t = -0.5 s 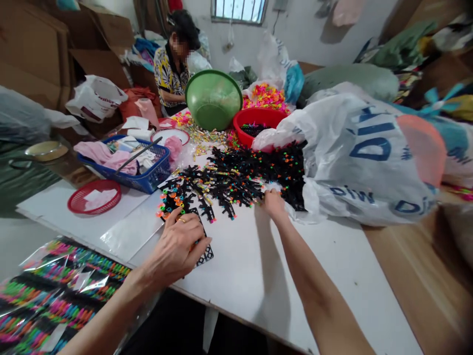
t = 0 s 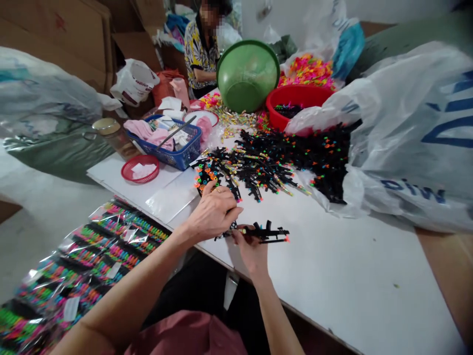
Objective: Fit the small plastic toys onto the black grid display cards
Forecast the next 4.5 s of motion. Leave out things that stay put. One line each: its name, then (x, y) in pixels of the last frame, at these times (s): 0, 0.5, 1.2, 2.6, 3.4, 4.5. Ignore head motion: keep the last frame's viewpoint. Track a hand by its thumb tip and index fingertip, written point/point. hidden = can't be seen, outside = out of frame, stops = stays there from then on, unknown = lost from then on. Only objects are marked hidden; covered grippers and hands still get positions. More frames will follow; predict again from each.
black grid card with colorful toys: (214, 199) (212, 209) (226, 239) (225, 241) (223, 240) (215, 242)
small black toy gun: hidden hidden (276, 187) (251, 203) hidden hidden
left hand: (241, 210)/(232, 219) (237, 239)/(238, 241) (240, 186)/(237, 195) (236, 188)/(244, 187) (236, 184)/(238, 180) (245, 187)/(244, 186)
right hand: (231, 232)/(231, 232) (240, 235)/(239, 234) (255, 200)/(256, 199) (235, 207)/(235, 209) (277, 193)/(277, 191) (230, 216)/(229, 215)

